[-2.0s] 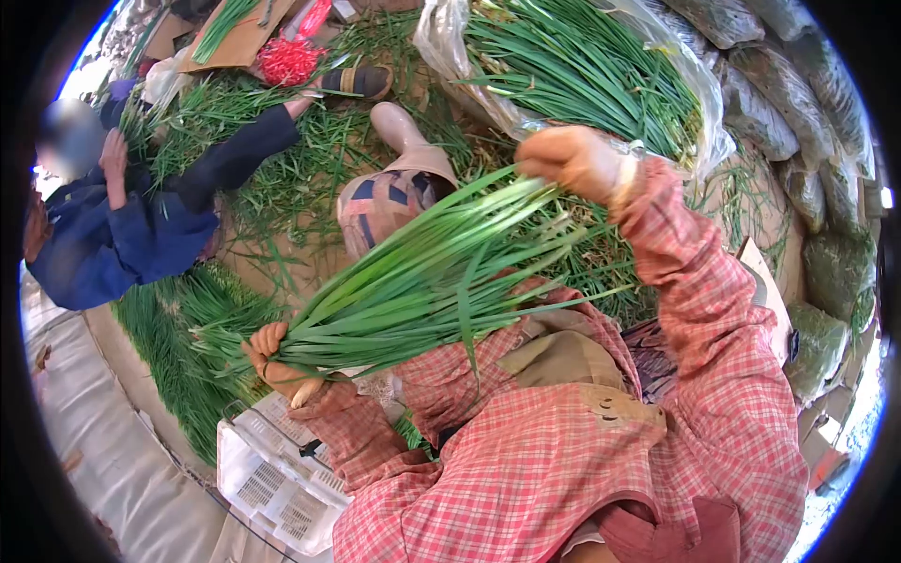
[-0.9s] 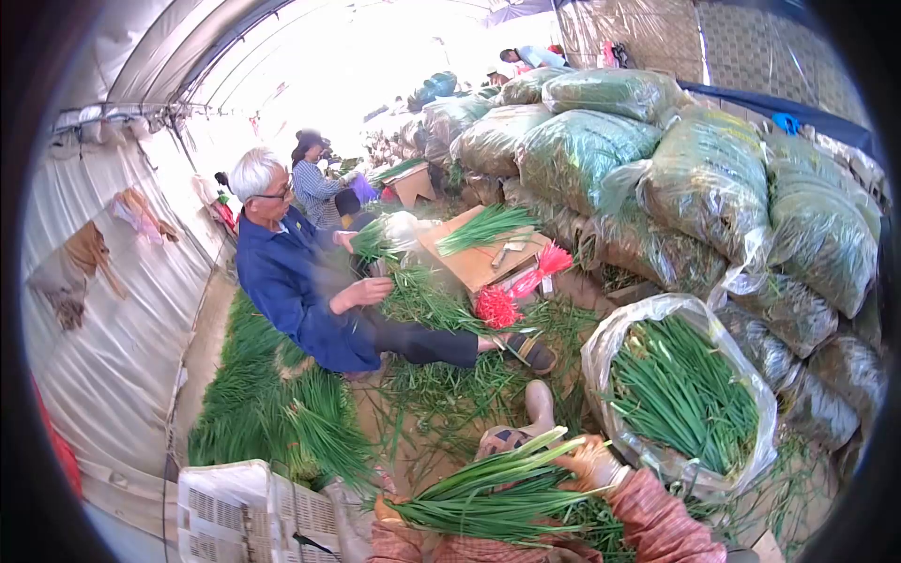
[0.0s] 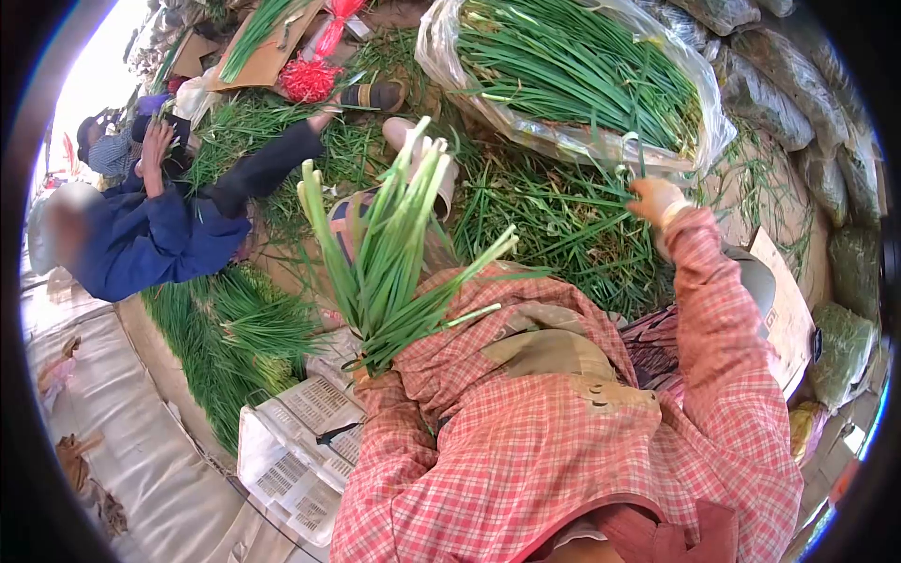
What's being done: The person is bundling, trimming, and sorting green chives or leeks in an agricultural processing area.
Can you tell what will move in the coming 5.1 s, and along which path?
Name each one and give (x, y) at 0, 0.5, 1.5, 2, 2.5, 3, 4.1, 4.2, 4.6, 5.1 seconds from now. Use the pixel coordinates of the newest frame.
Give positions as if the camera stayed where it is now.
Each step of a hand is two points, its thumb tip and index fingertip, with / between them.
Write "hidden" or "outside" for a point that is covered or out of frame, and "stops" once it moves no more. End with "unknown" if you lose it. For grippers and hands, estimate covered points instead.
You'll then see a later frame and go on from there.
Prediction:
bunch of green chives: hidden hidden hidden hidden hidden hidden (419, 262) (418, 263) (396, 273) (199, 279)
right hand: (625, 191)/(625, 175) (438, 226)/(431, 217) (474, 291)/(467, 277) (639, 219)/(650, 245) (485, 211)/(500, 194) (557, 188)/(566, 187) (614, 151)/(611, 129) (595, 192)/(583, 148) (749, 152)/(740, 156) (640, 272)/(638, 213)

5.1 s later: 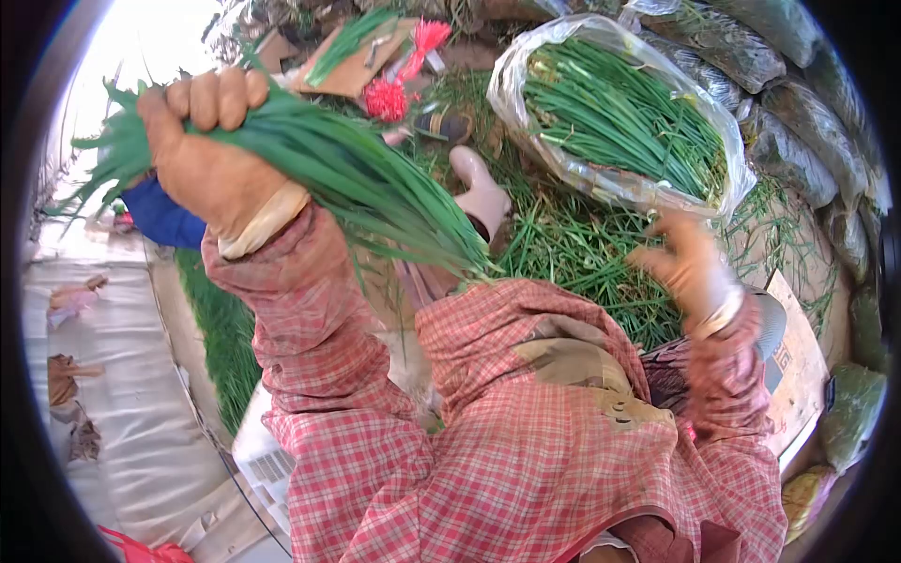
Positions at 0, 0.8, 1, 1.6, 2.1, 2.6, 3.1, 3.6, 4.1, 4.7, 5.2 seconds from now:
bunch of green chives: (338, 166) (719, 225) (761, 224) (606, 219) (604, 226) (589, 229) (587, 235) (598, 237) (613, 257) (629, 300) (626, 317)
left hand: (156, 90)/(183, 133) (644, 407)/(666, 401) (609, 283)/(619, 234) (607, 195)/(629, 173) (588, 192)/(626, 170) (577, 199)/(626, 174) (568, 210)/(616, 183) (581, 211)/(622, 175) (594, 200)/(619, 183) (594, 195)/(614, 195) (604, 224)/(613, 207)
right hand: (650, 260)/(650, 216) (733, 204)/(689, 153) (763, 258)/(722, 198) (594, 328)/(642, 261) (615, 149)/(615, 120) (603, 119)/(600, 107) (770, 180)/(769, 166) (509, 155)/(516, 169) (589, 140)/(597, 142) (609, 239)/(617, 230) (601, 254)/(602, 245)

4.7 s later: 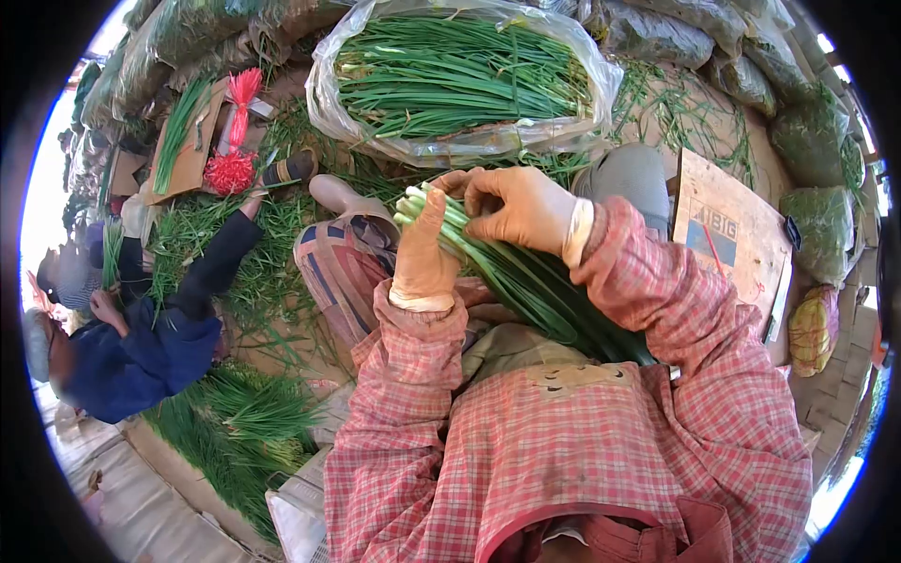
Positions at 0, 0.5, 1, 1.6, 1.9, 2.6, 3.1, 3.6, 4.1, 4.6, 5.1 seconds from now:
bunch of green chives: (528, 281) (535, 296) (497, 271) (303, 161) (433, 124) (411, 184) (392, 303) (389, 287) (396, 290) (391, 291) (262, 242)
left hand: (432, 193)/(461, 175) (458, 219)/(464, 190) (261, 208)/(291, 184) (273, 273)/(276, 282) (520, 376)/(532, 365) (422, 381)/(415, 370) (399, 430)/(395, 415) (391, 431)/(396, 411) (390, 432)/(390, 407) (390, 425)/(391, 410) (310, 281)/(326, 272)
right hand: (473, 229)/(480, 212) (475, 246)/(473, 233) (516, 101)/(496, 89) (449, 246)/(383, 282) (473, 221)/(405, 188) (452, 165)/(428, 144) (626, 102)/(620, 100) (445, 213)/(435, 200) (510, 74)/(504, 72) (423, 107)/(418, 103) (841, 249)/(823, 265)

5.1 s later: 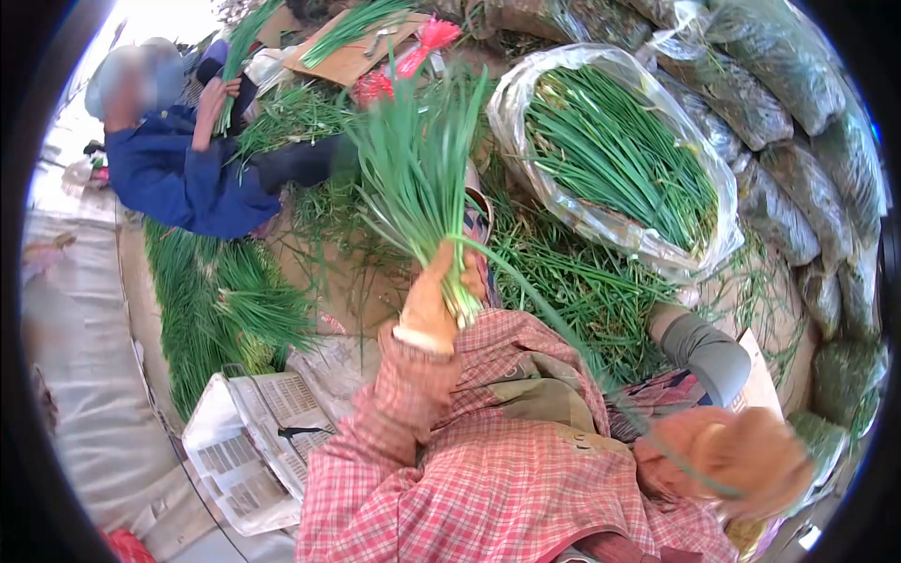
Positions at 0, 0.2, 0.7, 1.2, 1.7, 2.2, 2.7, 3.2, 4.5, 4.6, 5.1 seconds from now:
bunch of green chives: (422, 183) (394, 208) (448, 323) (457, 316) (450, 316) (467, 321) (479, 324) (446, 302) (610, 161) (622, 154) (829, 410)
left hand: (442, 245)/(457, 247) (423, 255)/(430, 254) (372, 402)/(374, 387) (369, 395)/(373, 378) (366, 395)/(369, 379) (363, 395)/(367, 375) (360, 390)/(363, 371) (289, 314)/(307, 287) (405, 150)/(413, 137) (400, 128)/(415, 104) unknown
right hand: (825, 430)/(811, 439) (840, 390)/(833, 402) (692, 257)/(689, 244) (667, 250)/(662, 250) (589, 225)/(575, 221) (622, 173)/(623, 170) (609, 140)/(604, 133) (720, 224)/(718, 210) (452, 514)/(441, 495) (502, 418)/(496, 390) unknown

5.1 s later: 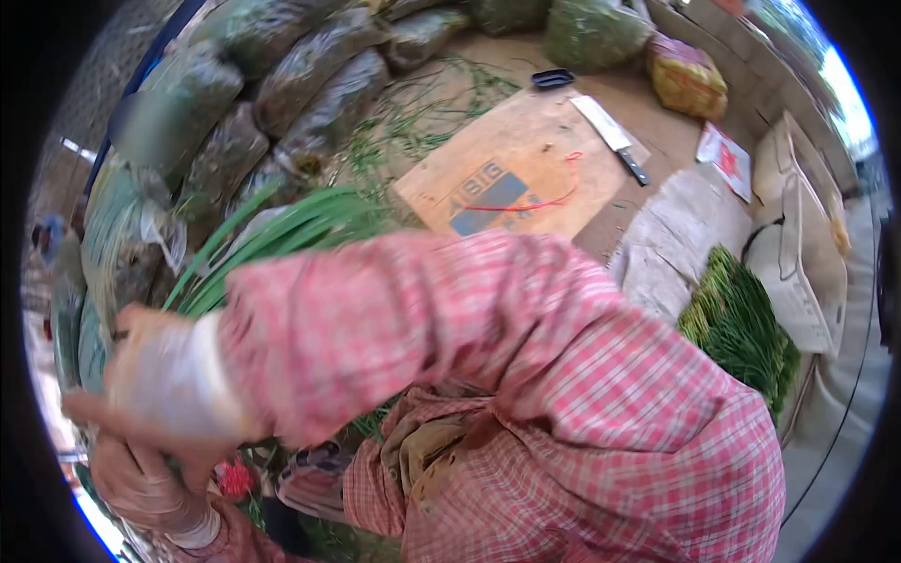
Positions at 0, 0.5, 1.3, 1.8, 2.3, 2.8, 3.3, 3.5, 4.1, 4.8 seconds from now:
bunch of green chives: (275, 239) (609, 257) (565, 217) (595, 218) (528, 315) (564, 176) (564, 181) (523, 131) stops
bunch of untrimmed green chives: hidden hidden hidden hidden hidden hidden hidden (257, 324) (279, 338) (254, 351)
red plastic tie string: (528, 207) (528, 207) (528, 207) (517, 196) (508, 81) (478, 170) hidden hidden hidden hidden
left hand: (132, 422)/(110, 388) (499, 179)/(502, 130) (454, 148)/(446, 150) (532, 218)/(523, 206) (486, 74)/(485, 76) (500, 161)/(501, 159) (375, 200)/(372, 188) (307, 293)/(309, 286) (351, 294)/(353, 288) (298, 313)/(309, 298)
right hand: (208, 470)/(110, 393) (609, 273)/(603, 213) (564, 190)/(570, 155) (574, 177)/(585, 146) (547, 295)/(519, 258) (551, 159)/(555, 115) (479, 150)/(476, 115) (325, 228)/(311, 215) (335, 273)/(306, 247) (291, 296)/(288, 264)

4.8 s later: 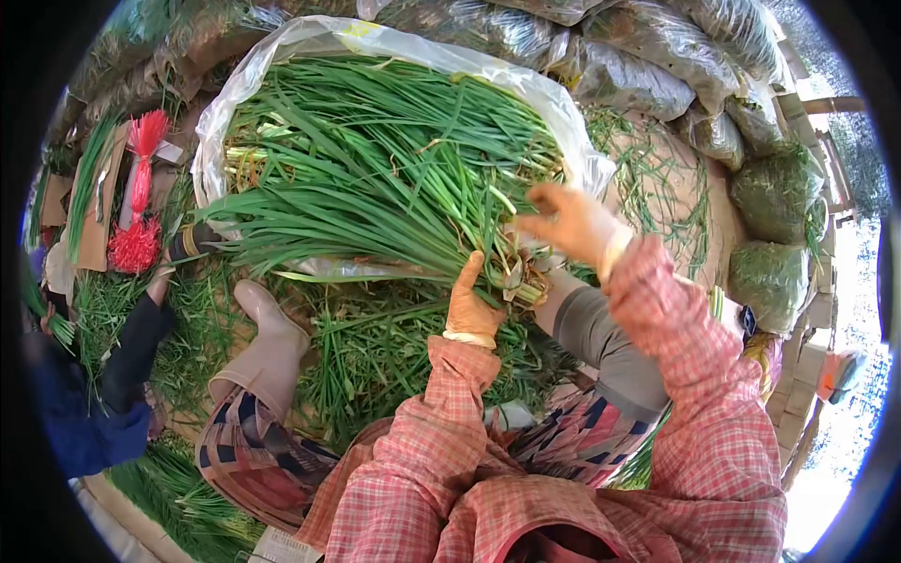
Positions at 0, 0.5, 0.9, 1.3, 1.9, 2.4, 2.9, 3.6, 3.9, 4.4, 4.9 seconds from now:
bunch of untrimmed green chives: (373, 232) (359, 237) (361, 264) (326, 427) (346, 381) (306, 429) (224, 480) (291, 330) (344, 287) (258, 435) (314, 487)
left hand: (476, 254)/(494, 243) (468, 271)/(479, 261) (453, 318)/(478, 297) (403, 460)/(423, 423) (407, 441)/(388, 412) (352, 499)/(380, 487) outside (334, 449)/(296, 415) (419, 457)/(354, 408) (168, 509)/(132, 376) outside
right hand: (512, 244)/(530, 189) (465, 218)/(483, 165) (480, 342)/(487, 284) (469, 359)/(486, 294) (327, 413)/(326, 353) (299, 230)/(337, 158) (343, 144)/(349, 94) (279, 399)/(250, 349) (333, 411)/(314, 361) (370, 462)/(342, 434) (451, 413)/(419, 361)

